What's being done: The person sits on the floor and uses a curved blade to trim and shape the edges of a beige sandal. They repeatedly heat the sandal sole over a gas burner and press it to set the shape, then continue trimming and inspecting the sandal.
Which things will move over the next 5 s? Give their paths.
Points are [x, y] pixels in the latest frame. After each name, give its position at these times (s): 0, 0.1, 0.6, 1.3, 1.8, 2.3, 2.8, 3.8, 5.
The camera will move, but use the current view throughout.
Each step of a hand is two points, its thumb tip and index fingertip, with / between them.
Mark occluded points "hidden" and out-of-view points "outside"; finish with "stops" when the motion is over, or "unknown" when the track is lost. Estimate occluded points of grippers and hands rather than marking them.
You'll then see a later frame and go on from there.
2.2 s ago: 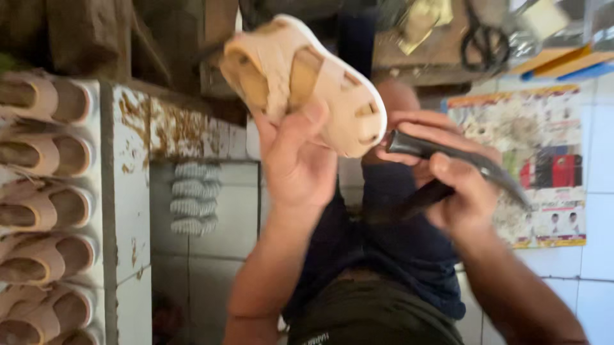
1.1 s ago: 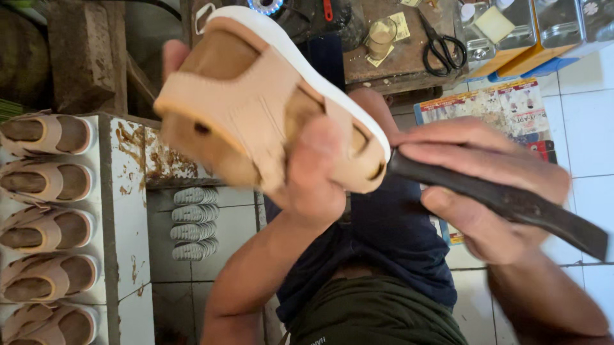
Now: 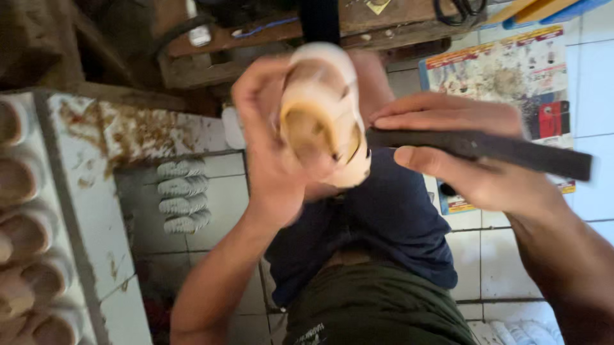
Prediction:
beige sandal with white sole: [324, 117] [326, 134] [320, 129] [318, 127] [323, 135] [322, 134] [344, 133] [376, 171] [363, 180]
black curved cobbler's hammer: [475, 149] [463, 140] [418, 134] [399, 109] [400, 111] [403, 95] [463, 119] [461, 131] [461, 131]
left hand: [337, 159]/[284, 74] [302, 128]/[294, 74] [308, 125]/[315, 92] [314, 125]/[320, 94] [308, 128]/[323, 92] [328, 139]/[332, 107] [369, 174]/[341, 99] [399, 208]/[390, 140] [308, 141]/[322, 113]
right hand: [402, 153]/[389, 130] [412, 150]/[394, 135] [381, 150]/[369, 139] [369, 129]/[358, 120] [380, 124]/[360, 119] [363, 121]/[352, 109] [442, 103]/[448, 88] [379, 216]/[381, 123] [369, 226]/[370, 142]

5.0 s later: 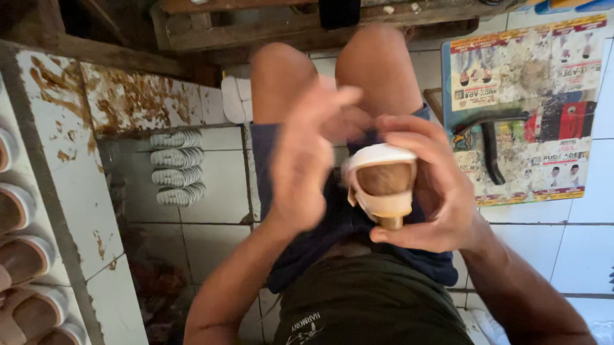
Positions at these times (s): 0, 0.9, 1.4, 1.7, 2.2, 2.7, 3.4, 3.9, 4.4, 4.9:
beige sandal with white sole: [382, 184] [352, 79] [385, 104] [398, 143] [396, 169] [385, 176] [402, 186] [541, 115] [573, 131] [576, 126]
left hand: [324, 135]/[342, 101] [358, 95]/[346, 49] [373, 122]/[367, 26] [420, 169]/[391, 88] [409, 192]/[365, 144] [395, 183]/[357, 144] [389, 198]/[364, 151] [398, 161]/[389, 95] [477, 161]/[489, 128] [463, 153]/[472, 133]
right hand: [383, 235]/[396, 142] [347, 87]/[341, 25] [421, 139]/[422, 68] [396, 159]/[443, 142] [395, 194]/[444, 176] [386, 198]/[430, 181] [419, 223]/[434, 196] [526, 133]/[550, 124] [579, 139]/outside [578, 125]/[572, 132]

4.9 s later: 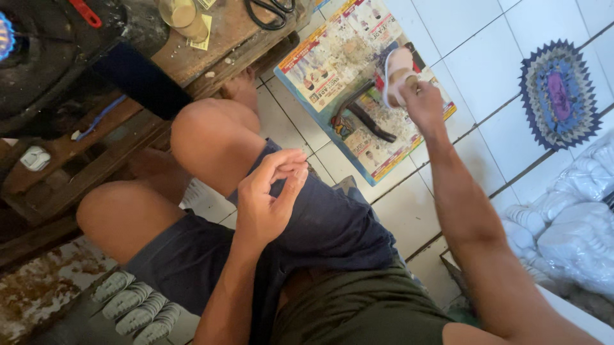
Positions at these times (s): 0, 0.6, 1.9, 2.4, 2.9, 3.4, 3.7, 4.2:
beige sandal with white sole: [399, 77] [311, 23] [164, 224] [165, 218] [187, 211] [190, 200] [180, 198] [184, 195]
black curved cobbler's hammer: [357, 110] [357, 110] [357, 110] [357, 110] [355, 121] [307, 148] [300, 134] [296, 146]
left hand: [302, 171]/[298, 153] [265, 116]/[274, 95] [154, 263]/[126, 190] [135, 251]/[123, 187] [157, 223]/[144, 193] [171, 211]/[152, 186] [175, 212]/[141, 190] [181, 204]/[141, 181]
right hand: [397, 77]/[402, 81] [341, 72]/[305, 68] [228, 210]/[182, 179] [257, 159]/[234, 131] [323, 127]/[324, 112] [252, 185]/[241, 183] [243, 190]/[236, 186] [224, 196]/[218, 187]

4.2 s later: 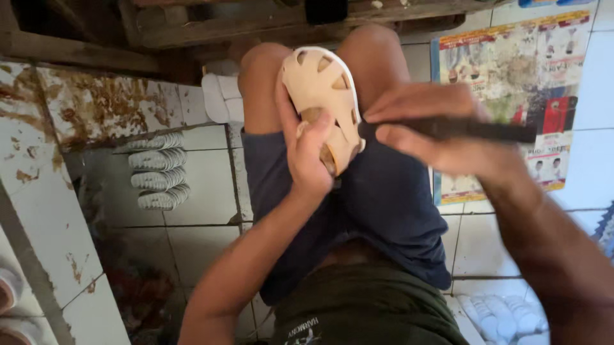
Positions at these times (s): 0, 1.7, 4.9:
beige sandal with white sole: [322, 107] outside hidden
black curved cobbler's hammer: [451, 128] hidden [467, 144]
left hand: [321, 115]/[288, 68] outside unknown
right hand: [379, 135]/[372, 122] [269, 129]/[260, 112] [344, 44]/[310, 50]

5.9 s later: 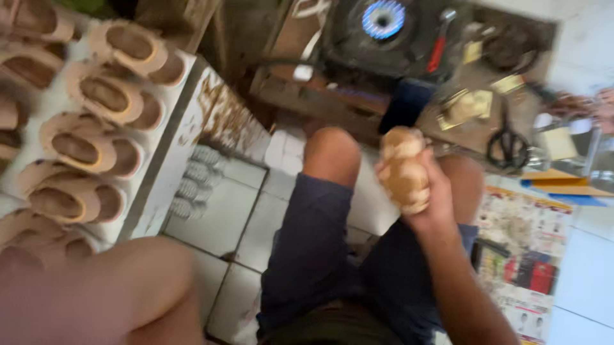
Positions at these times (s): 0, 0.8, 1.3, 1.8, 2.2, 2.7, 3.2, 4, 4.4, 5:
beige sandal upper on a last: [405, 171] outside outside outside [429, 46] [446, 50] [445, 46] outside outside [401, 3]
white sandal sole: hidden [291, 140] [289, 140] [276, 142] outside outside outside [325, 11] [324, 13] [328, 2]
left hand: [61, 281]/[12, 280] [294, 137]/[265, 128] [296, 159]/[293, 143] [280, 140]/[279, 128] outside outside outside outside outside outside
right hand: [437, 145]/[405, 138] outside outside outside [444, 21]/[437, 29] [472, 25]/[453, 32] [471, 18]/[452, 24] outside unknown

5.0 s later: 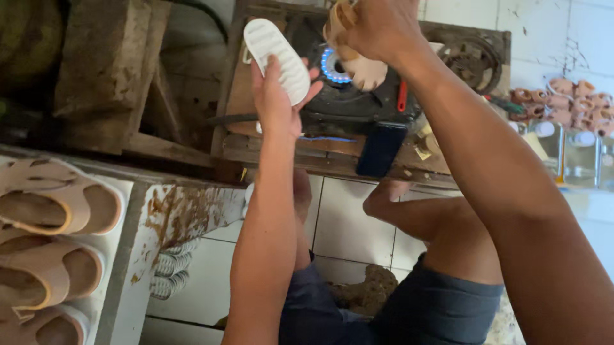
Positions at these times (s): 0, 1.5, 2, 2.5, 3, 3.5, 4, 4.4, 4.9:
beige sandal upper on a last: [355, 48] [415, 299] [403, 301] [396, 300] outside outside stops
white sandal sole: [276, 61] [376, 282] [377, 289] [374, 285] [381, 318] [376, 333] [375, 335] [371, 337] outside
left hand: [281, 49]/[275, 31] [350, 268]/[372, 223] [363, 276]/[378, 238] [357, 277]/[375, 241] [352, 337]/[377, 291] outside/[373, 310] outside/[372, 313] outside/[370, 317] outside/[373, 326]
right hand: [344, 44]/[363, 31] [393, 322]/[443, 271] [383, 320]/[431, 272] [376, 317]/[422, 275] outside/[428, 337] outside outside outside/[414, 343] outside/[415, 340]

